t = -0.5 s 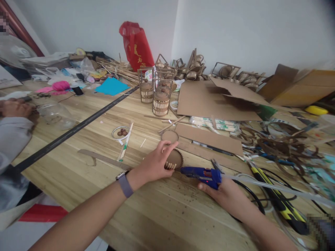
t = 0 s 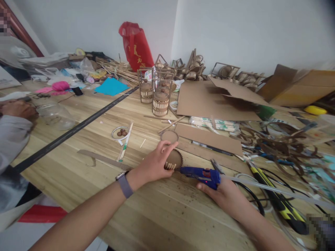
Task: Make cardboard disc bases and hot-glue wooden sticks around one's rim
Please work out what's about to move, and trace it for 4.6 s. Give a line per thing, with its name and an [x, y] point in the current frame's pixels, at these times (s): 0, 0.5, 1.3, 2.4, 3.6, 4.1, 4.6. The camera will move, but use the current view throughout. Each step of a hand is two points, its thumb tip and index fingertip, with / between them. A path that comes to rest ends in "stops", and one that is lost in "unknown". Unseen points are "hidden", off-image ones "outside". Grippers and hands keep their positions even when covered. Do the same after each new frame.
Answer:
blue hot glue gun: [202, 175] [202, 175] [205, 163] [199, 158] stops
short wooden stick: hidden hidden hidden [155, 175] [181, 175] [177, 169] [176, 169]
right hand: [197, 180]/[190, 174] [197, 181]/[192, 178] [198, 167]/[197, 172] [159, 188]/[156, 186] [185, 175]/[181, 177] [180, 169]/[176, 174] [179, 168]/[174, 172]

